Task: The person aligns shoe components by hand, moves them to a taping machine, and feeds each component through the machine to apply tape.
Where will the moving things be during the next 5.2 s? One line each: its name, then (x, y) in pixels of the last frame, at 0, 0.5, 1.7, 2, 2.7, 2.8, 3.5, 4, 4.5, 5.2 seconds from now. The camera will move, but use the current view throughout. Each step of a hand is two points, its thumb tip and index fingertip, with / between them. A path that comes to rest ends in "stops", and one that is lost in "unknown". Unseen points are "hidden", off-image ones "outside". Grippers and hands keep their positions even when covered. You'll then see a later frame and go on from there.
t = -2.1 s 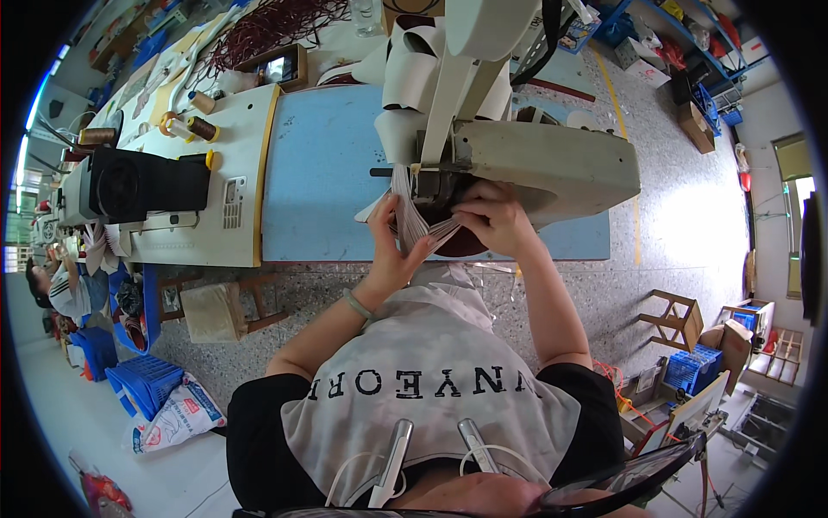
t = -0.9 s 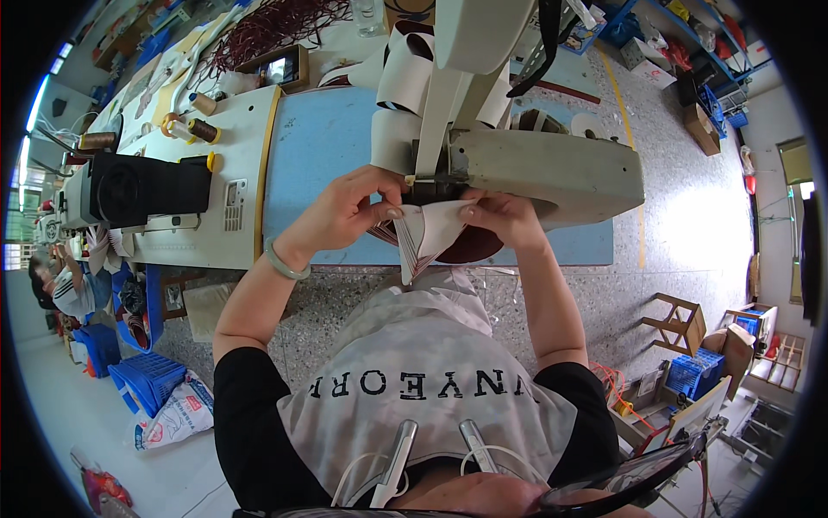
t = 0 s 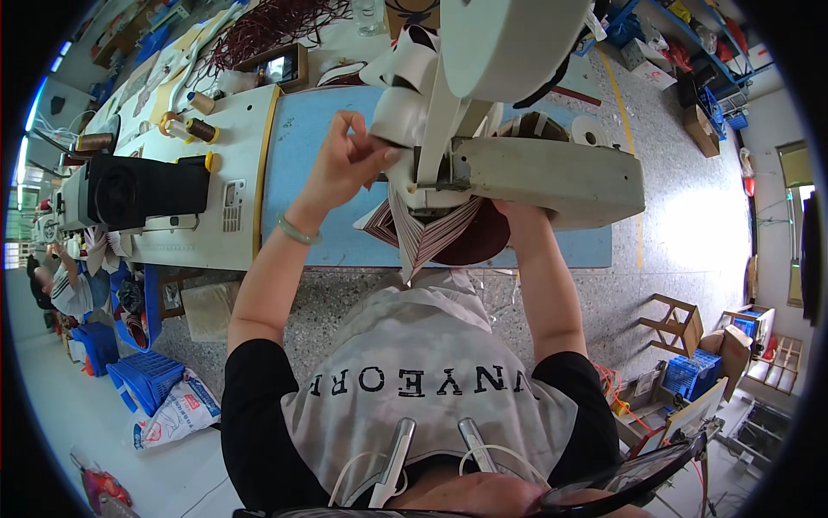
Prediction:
white and maroon shoe component: (417, 188) (395, 142) stops
white and maroon shoe component: hidden hidden (426, 261) (423, 238) (413, 206) (409, 193) (389, 107) stops
white and maroon shoe component: hidden hidden hidden hidden hidden hidden hidden (425, 242) (429, 251) (428, 216)
left hand: (390, 154)/(363, 135) (411, 234)/(387, 196) (407, 239)/(418, 222) (389, 220)/(387, 202) (396, 183)/(392, 184) (393, 164)/(391, 168) (423, 250)/(388, 209) (418, 262)/(387, 217) (388, 227)/(393, 219) (394, 194)/(398, 189)
right hand: (510, 151)/(494, 145) (475, 204)/(483, 186) (460, 249)/(464, 240) (457, 234)/(462, 226) (496, 176)/(490, 150) (517, 158)/(497, 143) (454, 229)/(456, 219) (454, 236)/(458, 235) (453, 253)/(459, 237) (471, 195)/(472, 173)

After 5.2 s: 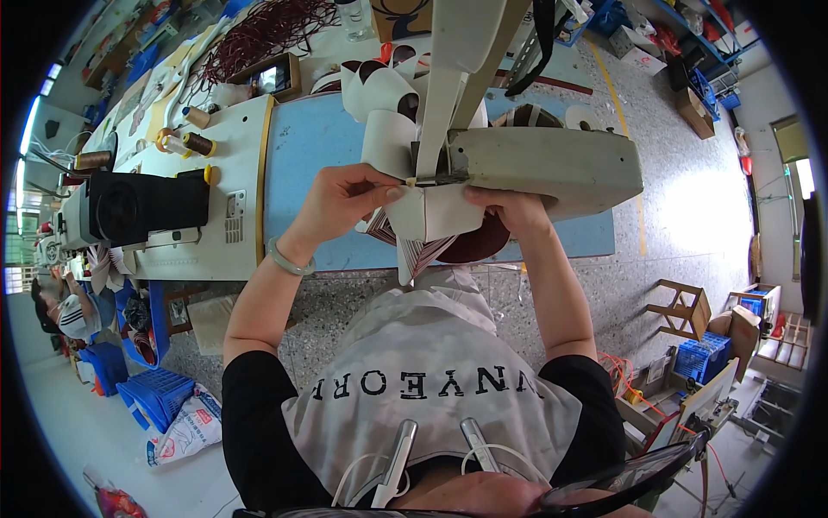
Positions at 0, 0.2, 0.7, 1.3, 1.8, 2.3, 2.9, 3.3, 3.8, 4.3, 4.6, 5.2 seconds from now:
white and maroon shoe component: (430, 211) (418, 186) (394, 145) (394, 145) (394, 145) (394, 145) (394, 145) (394, 145) (394, 145) hidden hidden hidden
white and maroon shoe component: hidden hidden hidden (433, 240) (430, 245) (430, 209) (396, 155) stops
white and maroon shoe component: hidden hidden hidden hidden hidden hidden hidden hidden (425, 234) (421, 253) (425, 236) (427, 196)
left hand: (395, 192)/(399, 187) (395, 157)/(396, 158) (415, 233)/(389, 199) (417, 252)/(388, 208) (396, 233)/(400, 227) (395, 189)/(365, 177) (367, 191)/(349, 172) (414, 241)/(398, 206) (413, 251)/(392, 212) (405, 236)/(420, 229) (393, 224)/(394, 215) (401, 163)/(369, 148)
right hand: (471, 189)/(471, 167) (496, 147)/(487, 139) (462, 214)/(468, 203) (460, 232)/(466, 231) (465, 241)/(469, 226) (472, 189)/(477, 163) (494, 196)/(504, 185) (449, 227)/(452, 220) (448, 223)/(449, 222) (444, 257)/(440, 246) (454, 232)/(456, 217) (472, 171)/(475, 152)

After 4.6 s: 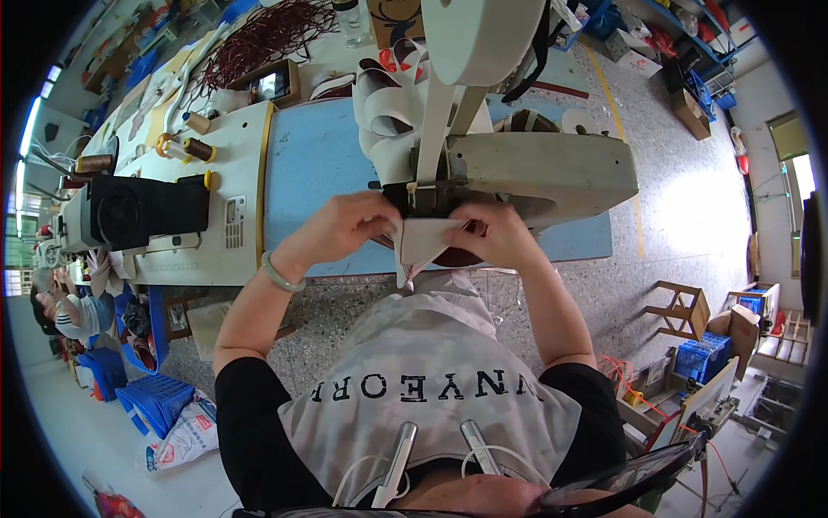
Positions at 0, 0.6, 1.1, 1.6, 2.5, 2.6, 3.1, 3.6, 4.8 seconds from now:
white and maroon shoe component: (424, 240) (426, 201) (395, 153) (395, 153) (395, 153) (395, 153) hidden hidden hidden
white and maroon shoe component: hidden hidden hidden (435, 234) (429, 224) (429, 219) (403, 163) (396, 157) (396, 157)
left hand: (393, 228)/(394, 219) (400, 168)/(369, 154) (384, 212)/(365, 187) (413, 255)/(387, 213) (402, 205)/(401, 198) (399, 198)/(398, 194) (395, 144)/(397, 140) (420, 250)/(394, 211) (400, 221)/(400, 212)
right hand: (453, 235)/(455, 221) (470, 176)/(473, 157) (466, 212)/(472, 196) (459, 225)/(462, 222) (462, 216)/(456, 193) (462, 210)/(456, 184) (492, 153)/(488, 135) (455, 229)/(457, 221) (460, 232)/(465, 220)

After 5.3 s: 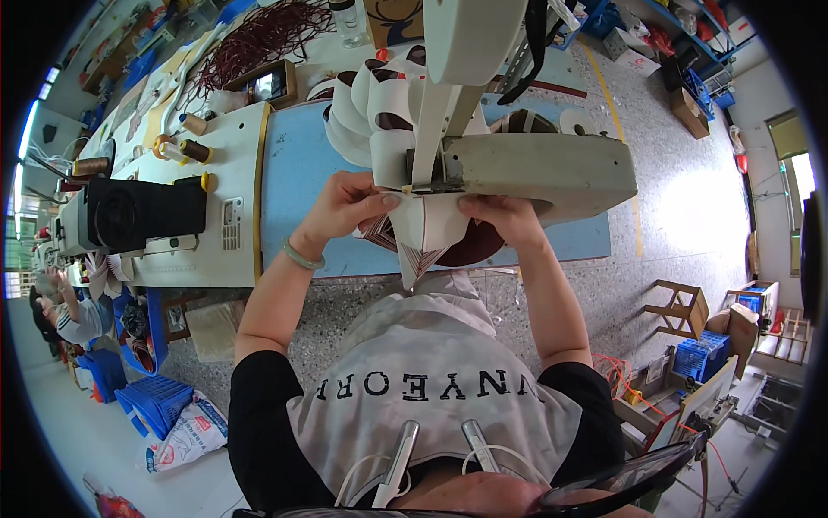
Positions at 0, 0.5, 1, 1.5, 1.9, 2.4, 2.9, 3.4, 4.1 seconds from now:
white and maroon shoe component: (426, 221) (404, 163) (404, 163) (401, 123) (411, 180) hidden hidden hidden hidden
white and maroon shoe component: hidden hidden hidden hidden hidden hidden (426, 234) (421, 265) (422, 219)
chain of taped white shoe components: (373, 111) (373, 111) (404, 107) (375, 14) (352, 114) (332, 115) stops
left hand: (394, 197)/(402, 200) (362, 128)/(366, 133) (362, 123)/(348, 89) outside (311, 111)/(301, 85) (417, 253)/(395, 227) (419, 258)/(399, 225) (405, 247)/(406, 235) (394, 205)/(387, 205)
right hand: (464, 205)/(462, 180) (503, 171)/(497, 147) (503, 134)/(506, 114) (461, 52)/(460, 35) (484, 160)/(482, 142) (449, 243)/(455, 234) (457, 227)/(459, 230) (450, 266)/(450, 257) (465, 208)/(467, 175)

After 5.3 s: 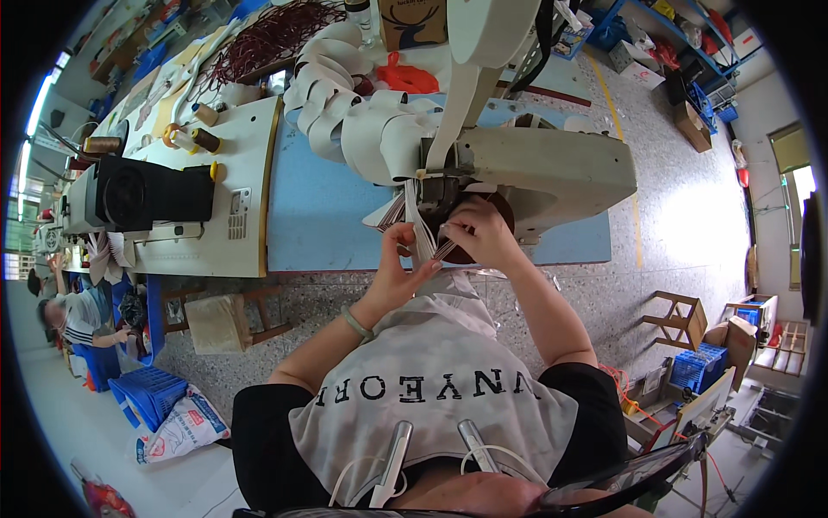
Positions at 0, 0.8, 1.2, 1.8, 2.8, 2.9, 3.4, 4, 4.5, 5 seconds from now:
white and maroon shoe component: (431, 237) (436, 233) (437, 208) (403, 151) (403, 151) (403, 151) (403, 151) (403, 151) hidden hidden
white and maroon shoe component: hidden hidden hidden hidden (450, 215) (446, 234) (430, 239) (434, 212) (409, 173) (401, 145)
left hand: (437, 268)/(412, 229) (405, 229)/(405, 213) (406, 194)/(377, 174) (351, 155)/(339, 141) (431, 266)/(417, 229) (423, 260)/(408, 223) (398, 233)/(403, 214) (393, 191)/(392, 196) (390, 146)/(390, 157) (431, 249)/(399, 214)
right hand: (451, 232)/(454, 229) (460, 227)/(461, 220) (469, 193)/(472, 161) (474, 199)/(482, 187) (476, 205)/(475, 204) (465, 231)/(466, 228) (448, 244)/(447, 228) (468, 208)/(466, 186) (502, 155)/(490, 142) (457, 233)/(456, 227)

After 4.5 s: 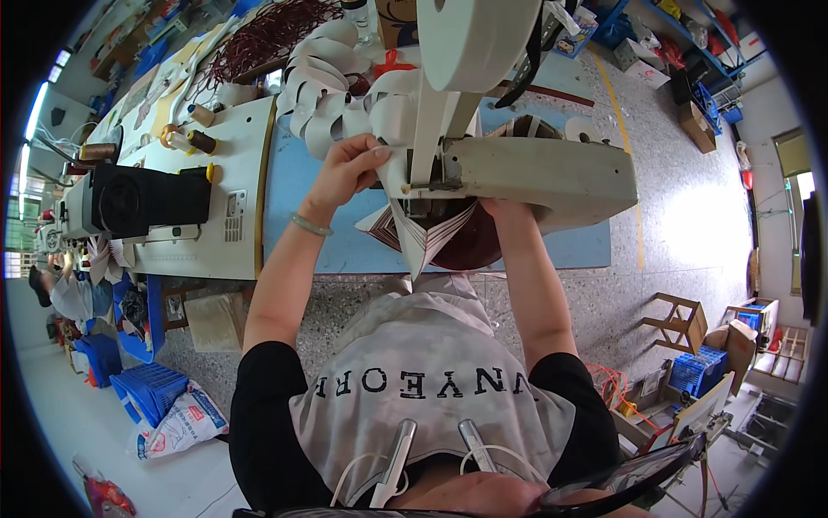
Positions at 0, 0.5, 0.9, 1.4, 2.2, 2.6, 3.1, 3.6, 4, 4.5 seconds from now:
white and maroon shoe component: (401, 179) (393, 150) (393, 150) (393, 150) hidden hidden hidden hidden hidden hidden
white and maroon shoe component: hidden (415, 237) (429, 253) (419, 239) (399, 162) (396, 151) (396, 151) (396, 151) (396, 151) hidden
white and maroon shoe component: hidden hidden hidden hidden hidden (416, 233) (431, 259) (423, 233) (425, 219) (399, 155)
left hand: (381, 151)/(382, 161) (424, 255)/(392, 219) (413, 269)/(392, 222) (388, 220)/(387, 209) (391, 134)/(368, 121) (427, 252)/(391, 209) (410, 264)/(391, 215) (393, 221)/(391, 213) (394, 195)/(392, 194) (374, 148)/(372, 131)
right hand: (499, 158)/(487, 145) (451, 239)/(450, 232) (459, 245)/(464, 244) (453, 230)/(454, 227) (496, 167)/(492, 149) (455, 226)/(456, 217) (461, 237)/(464, 237) (453, 231)/(458, 219) (461, 204)/(466, 166) (501, 163)/(495, 146)

